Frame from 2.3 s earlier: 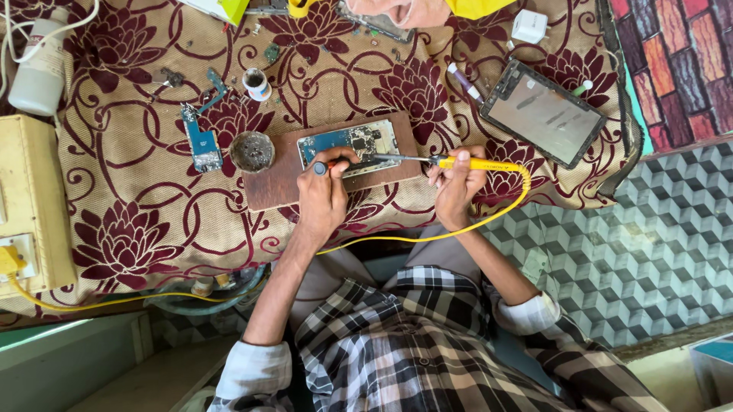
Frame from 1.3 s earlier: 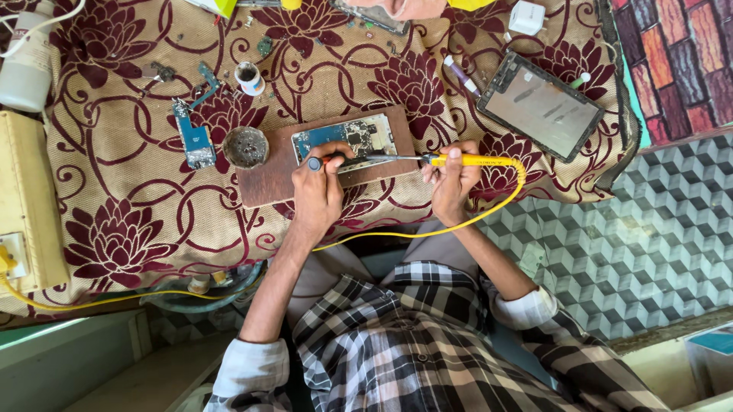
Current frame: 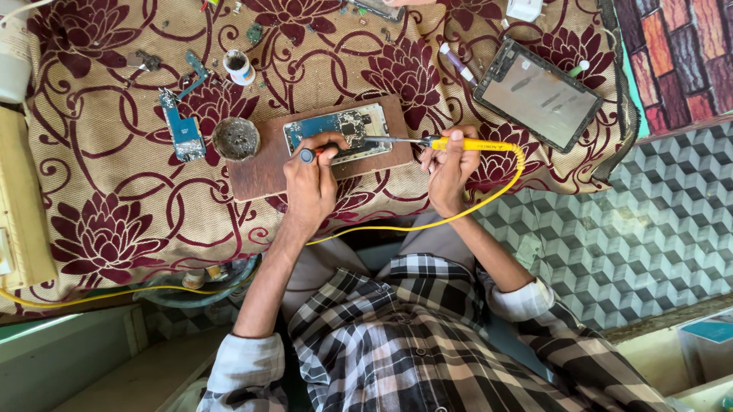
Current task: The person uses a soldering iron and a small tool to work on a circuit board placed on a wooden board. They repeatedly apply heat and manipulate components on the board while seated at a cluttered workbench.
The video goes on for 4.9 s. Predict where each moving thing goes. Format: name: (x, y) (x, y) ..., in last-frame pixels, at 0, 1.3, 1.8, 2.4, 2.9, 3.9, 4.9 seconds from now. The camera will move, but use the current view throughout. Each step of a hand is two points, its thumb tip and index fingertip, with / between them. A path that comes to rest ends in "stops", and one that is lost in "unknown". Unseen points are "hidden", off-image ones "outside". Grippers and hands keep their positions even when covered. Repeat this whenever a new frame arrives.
small red screwdriver with blue cap: (316, 152) (320, 152) (319, 154) (317, 152) (317, 152) (317, 151) (315, 169)
left hand: (329, 145)/(332, 144) (333, 146)/(338, 133) (334, 146)/(338, 131) (333, 145)/(338, 131) (333, 144)/(337, 130) (333, 142)/(336, 126) (325, 163)/(332, 156)

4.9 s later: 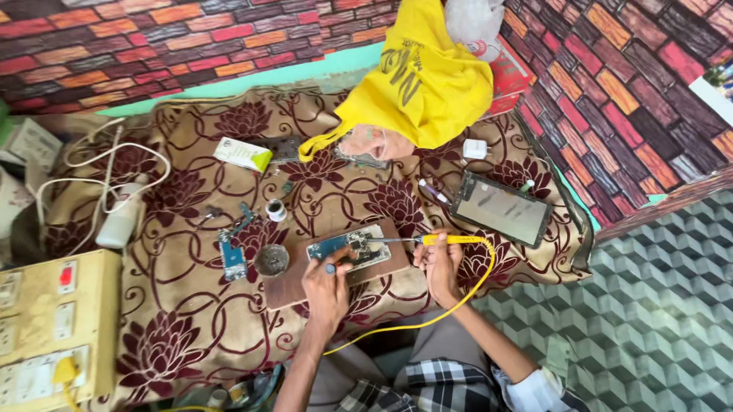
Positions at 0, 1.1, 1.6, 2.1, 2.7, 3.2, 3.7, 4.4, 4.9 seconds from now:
yellow soldering iron: (440, 239) (436, 227) (436, 224) (422, 219) (415, 210) (407, 200) (402, 179) (384, 165) (367, 169)
right hand: (443, 236)/(431, 235) (430, 230)/(428, 222) (433, 218)/(429, 216) (411, 217)/(411, 222) (404, 209)/(410, 217) (393, 201)/(399, 207) (388, 182)/(397, 190) (370, 171)/(381, 174) (357, 187)/(367, 179)

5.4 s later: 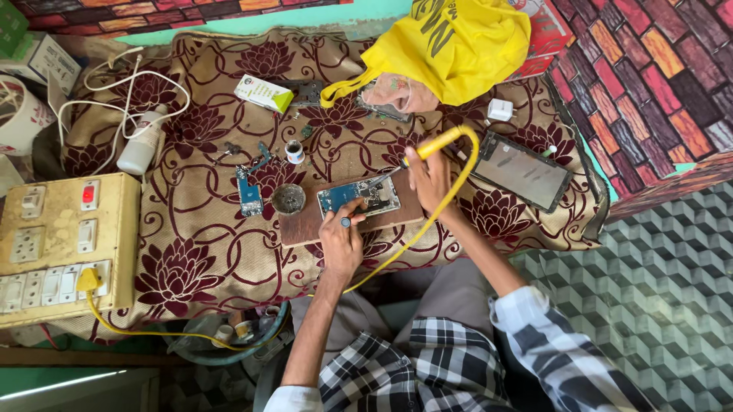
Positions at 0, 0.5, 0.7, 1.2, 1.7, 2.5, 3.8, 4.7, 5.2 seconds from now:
yellow soldering iron: (421, 152) (420, 153) (417, 141) (427, 156) (444, 173) (433, 163) (399, 133) (451, 174) (452, 190)
small red screwdriver with blue cap: (349, 219) (348, 213) (346, 214) (352, 221) (346, 222) (346, 216) (347, 217) (336, 208) (348, 204)
right hand: (409, 152)/(411, 160) (405, 154)/(411, 162) (402, 143)/(408, 153) (418, 150)/(417, 160) (440, 165)/(435, 171) (422, 156)/(426, 167) (389, 134)/(400, 144) (444, 166)/(444, 176) (451, 182)/(445, 187)

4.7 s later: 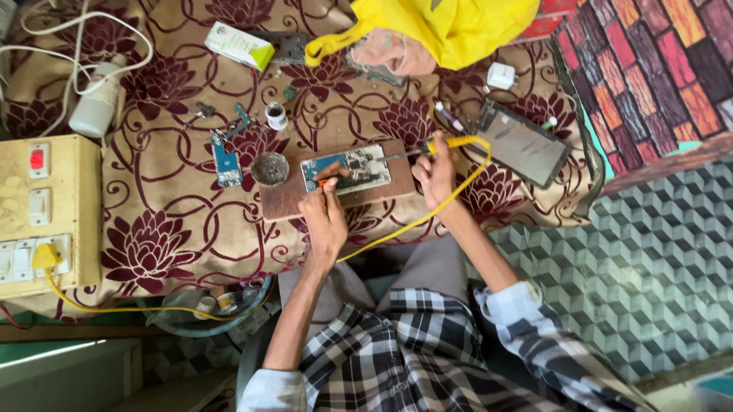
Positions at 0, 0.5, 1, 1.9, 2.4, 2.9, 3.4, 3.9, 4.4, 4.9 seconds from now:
yellow soldering iron: (446, 144) (446, 162) (441, 168) (436, 169) (434, 171) (432, 177) (434, 181) (429, 179) stops
left hand: (327, 181)/(336, 170) (337, 179)/(348, 180) (333, 172)/(341, 176) stops
right hand: (439, 135)/(437, 146) (445, 154)/(439, 158) (436, 161)/(433, 162) (431, 160)/(427, 166) (428, 164)/(428, 166) (424, 171)/(425, 171) (427, 174)/(426, 174) (420, 177)/(421, 176) stops

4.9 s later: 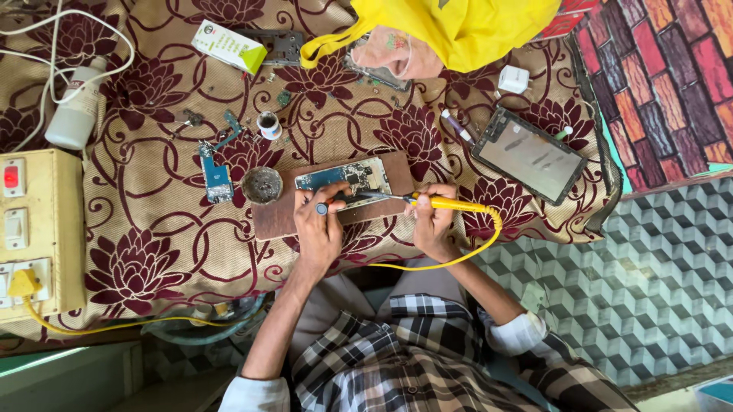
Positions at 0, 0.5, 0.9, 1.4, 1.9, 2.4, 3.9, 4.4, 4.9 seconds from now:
yellow soldering iron: (433, 201) (443, 197) (439, 196) (424, 142) (408, 129) (401, 125) (422, 132) (457, 170) (459, 173)
left hand: (332, 199)/(343, 200) (331, 201)/(344, 199) (330, 199)/(341, 195) (330, 198)/(341, 187) (336, 199)/(348, 188) (335, 198)/(346, 184) (338, 197)/(345, 184) (325, 203)/(336, 193) (323, 194)/(332, 197)
right hand: (424, 197)/(427, 193) (436, 189)/(441, 186) (431, 187)/(431, 186) (413, 136)/(413, 146) (397, 128)/(397, 134) (390, 122)/(390, 131) (413, 126)/(413, 137) (465, 159)/(457, 170) (467, 167)/(454, 170)

